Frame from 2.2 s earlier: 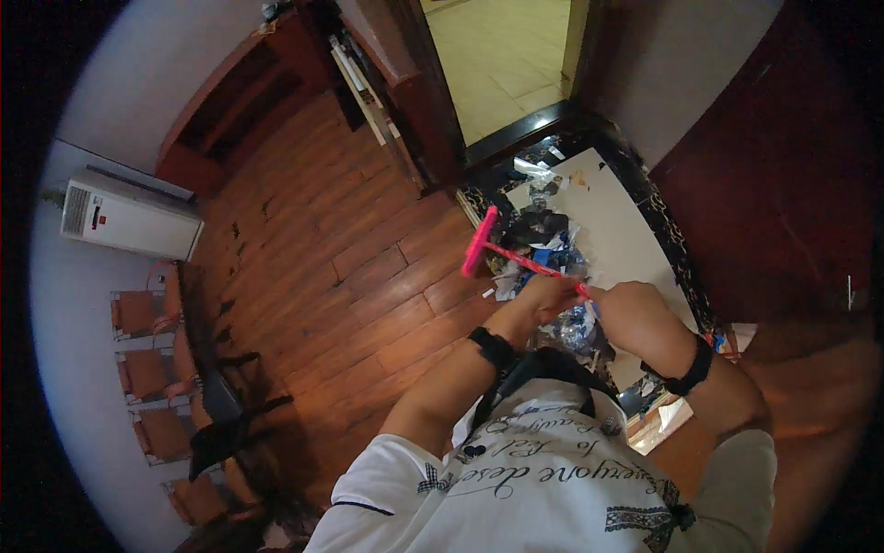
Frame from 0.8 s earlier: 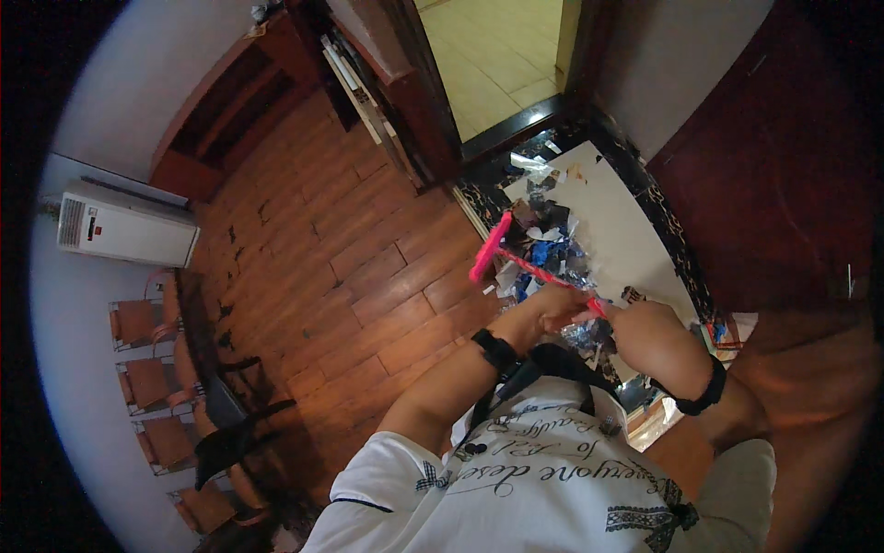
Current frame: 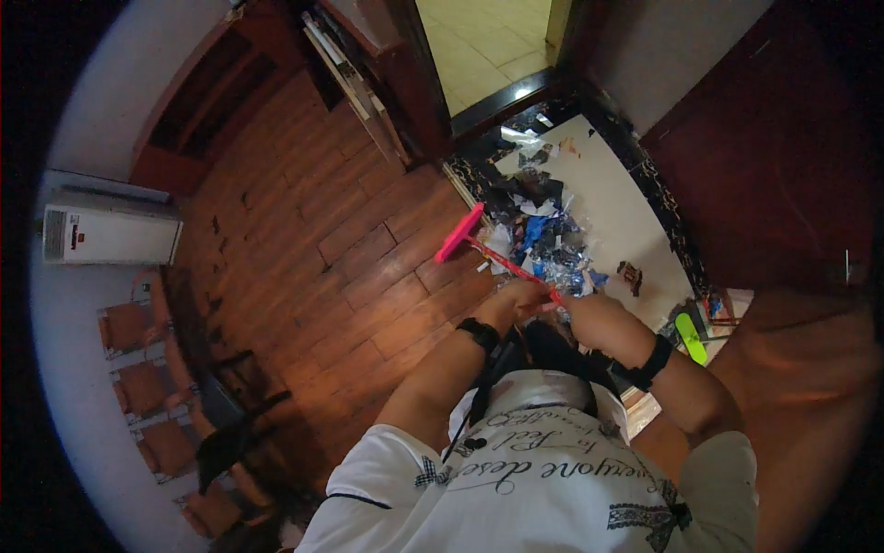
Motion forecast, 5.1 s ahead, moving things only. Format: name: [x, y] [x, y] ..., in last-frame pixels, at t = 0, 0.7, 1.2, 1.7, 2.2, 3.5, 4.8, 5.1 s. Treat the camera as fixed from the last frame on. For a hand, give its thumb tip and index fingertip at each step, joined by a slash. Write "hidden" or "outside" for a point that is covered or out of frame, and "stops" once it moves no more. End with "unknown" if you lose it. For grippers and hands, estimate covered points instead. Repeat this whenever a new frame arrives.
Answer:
pink broom with red handle: [495, 256] [562, 326] [616, 352] [517, 377] [554, 356] [548, 334] [550, 329] [557, 345]
pile of paper and plastic scraps: [539, 235] [587, 285] [632, 312] [598, 313] [606, 307] [601, 298] [607, 296] [598, 300]
left hand: [550, 284]/[554, 289] [611, 340]/[611, 344] [659, 359]/[659, 362] [564, 363]/[568, 363] [602, 379]/[606, 378] [597, 349]/[598, 349] [580, 350]/[580, 351] [602, 364]/[604, 365]
right hand: [579, 319]/[575, 312] [645, 371]/[636, 361] [689, 395]/[683, 388] [607, 402]/[603, 396] [627, 399]/[620, 388] [628, 390]/[615, 373] [608, 389]/[598, 370] [633, 403]/[626, 387]

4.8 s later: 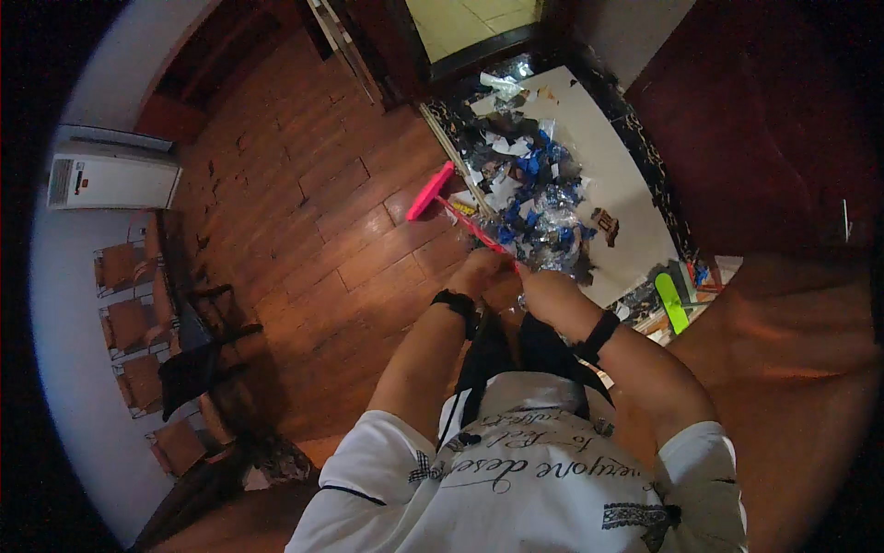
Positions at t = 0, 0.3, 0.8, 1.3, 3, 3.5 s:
pink broom with red handle: [468, 224] [476, 242] [471, 268] [475, 266] [457, 259] [483, 240]
pile of paper and plastic scraps: [532, 189] [520, 193] [520, 187] [521, 189] [491, 193] [480, 186]
left hand: [511, 257]/[512, 260] [537, 274]/[541, 277] [540, 284]/[548, 287] [546, 271]/[555, 276] [545, 280]/[550, 284] [564, 280]/[570, 278]
right hand: [532, 290]/[521, 269] [563, 307]/[555, 290] [580, 310]/[565, 300] [584, 285]/[566, 280] [565, 314]/[544, 299] [583, 312]/[570, 292]

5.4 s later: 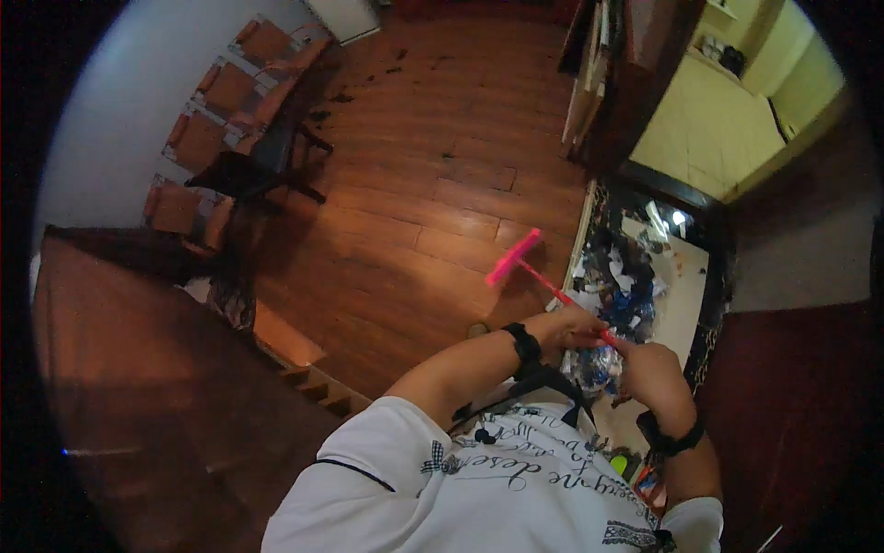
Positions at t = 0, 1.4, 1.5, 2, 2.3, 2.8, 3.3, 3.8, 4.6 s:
pink broom with red handle: [544, 282] [358, 149] [360, 137] [336, 138] [348, 140] [357, 126] [338, 131] [380, 133] [377, 115]
clear plastic bag: hidden hidden [406, 161] [406, 161] [404, 157] [391, 148] [402, 159] stops
left hand: [610, 324]/[610, 334] [396, 150]/[400, 153] [398, 139]/[402, 142] [371, 150]/[372, 152] [391, 156]/[391, 159] [394, 141]/[398, 146] [366, 149]/[367, 150] [415, 153]/[415, 162] [408, 137]/[409, 142]
right hand: [631, 364]/[617, 342] [391, 147]/[396, 144] [387, 129]/[390, 128] [360, 137]/[363, 137] [370, 138]/[372, 139] [368, 124]/[372, 121] [353, 142]/[359, 143] [393, 145]/[399, 143] [387, 129]/[392, 126]

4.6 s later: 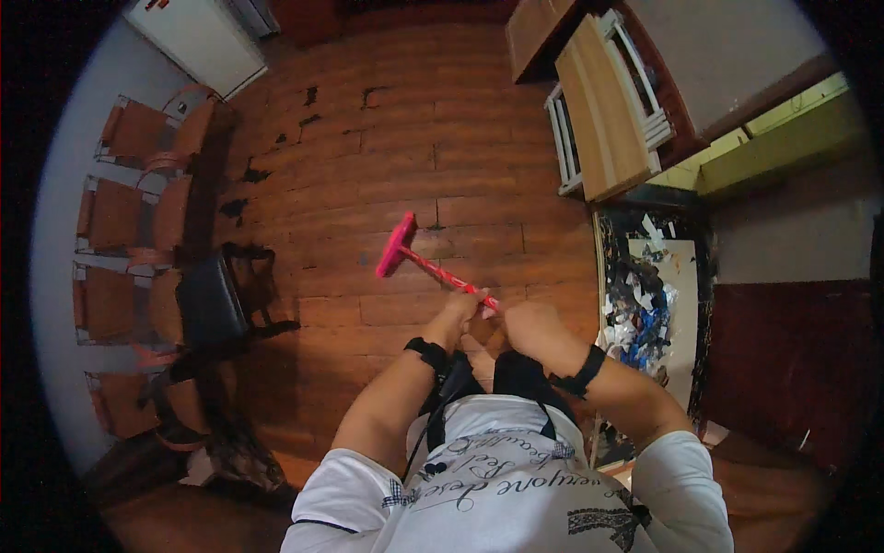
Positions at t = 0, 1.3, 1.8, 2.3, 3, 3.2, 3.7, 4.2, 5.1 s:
pink broom with red handle: [432, 270] [635, 302] [608, 299] [666, 343] [694, 346] [688, 342] [689, 341] [683, 339] [683, 350]
clear plastic bag: [391, 250] [508, 255] [521, 247] [550, 311] [560, 307] [553, 305] [550, 304] [545, 309] [571, 305]
left hand: [487, 288]/[491, 294] [634, 324]/[635, 331] [603, 322]/[604, 325] [657, 369]/[655, 365] [710, 387]/[704, 393] [721, 388]/[719, 394] [709, 396]/[708, 402] [711, 400]/[708, 404] [673, 363]/[668, 361]
right hand: [516, 326]/[508, 312] [662, 362]/[661, 363] [639, 353]/[633, 355] [693, 385]/[689, 381] [703, 361]/[701, 355] [699, 357]/[696, 354] [697, 355]/[696, 349] [692, 358]/[689, 357] [691, 392]/[689, 390]

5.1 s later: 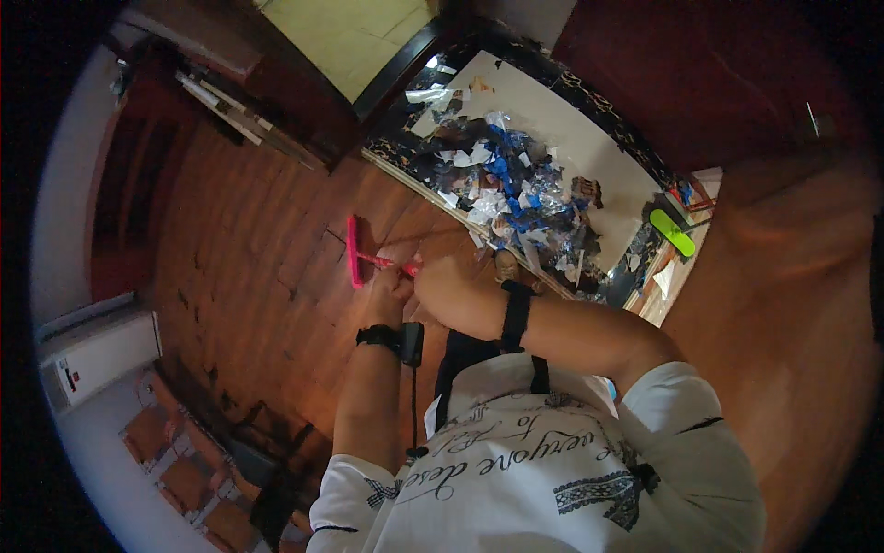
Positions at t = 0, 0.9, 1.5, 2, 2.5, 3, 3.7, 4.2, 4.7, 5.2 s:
pink broom with red handle: [383, 263] [407, 262] [422, 270] [508, 228] [486, 317] [492, 368] [614, 279] [546, 266] [534, 286] [529, 297]
left hand: [408, 271]/[415, 266] [450, 279]/[455, 262] [477, 292]/[476, 283] [529, 244]/[538, 245] [504, 304]/[508, 294] [529, 349]/[529, 334] [613, 271]/[612, 257] [543, 258]/[549, 252] [527, 278]/[534, 270] [527, 284]/[535, 278]
right hand: [433, 296]/[433, 292] [480, 298]/[482, 290] [496, 298]/[495, 296] [573, 264]/[573, 262] [543, 336]/[545, 326] [548, 344]/[549, 336] [657, 259]/[651, 251] [658, 152]/[644, 150] [640, 145]/[633, 138] [639, 144]/[609, 145]

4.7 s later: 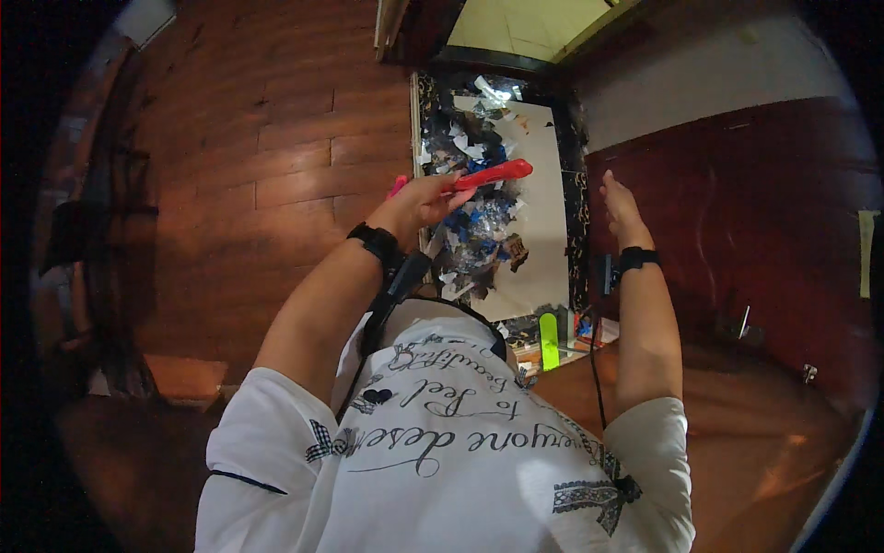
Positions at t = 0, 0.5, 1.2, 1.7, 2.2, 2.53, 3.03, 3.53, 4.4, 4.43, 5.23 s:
pink broom with red handle: [453, 187] [444, 187] [450, 188] [481, 191] [515, 224] [463, 209] [484, 221] [481, 199] [453, 205] [450, 207] [430, 211]
left hand: [457, 174]/[464, 178] [454, 173]/[461, 180] [456, 175]/[464, 181] [473, 188]/[480, 189] [508, 200]/[515, 204] [450, 177]/[459, 176] [481, 218]/[487, 222] [480, 207]/[478, 209] [472, 246]/[479, 249] [472, 249]/[479, 252] [464, 263]/[468, 274]
right hand: [607, 170]/[603, 179] [609, 157]/[585, 159] [533, 149]/[506, 148] [508, 188]/[513, 194] [545, 206]/[544, 206] [503, 195]/[504, 196] [531, 246]/[531, 243] [515, 253]/[519, 243] [497, 293]/[494, 282] [498, 294]/[495, 283] [498, 300]/[484, 275]

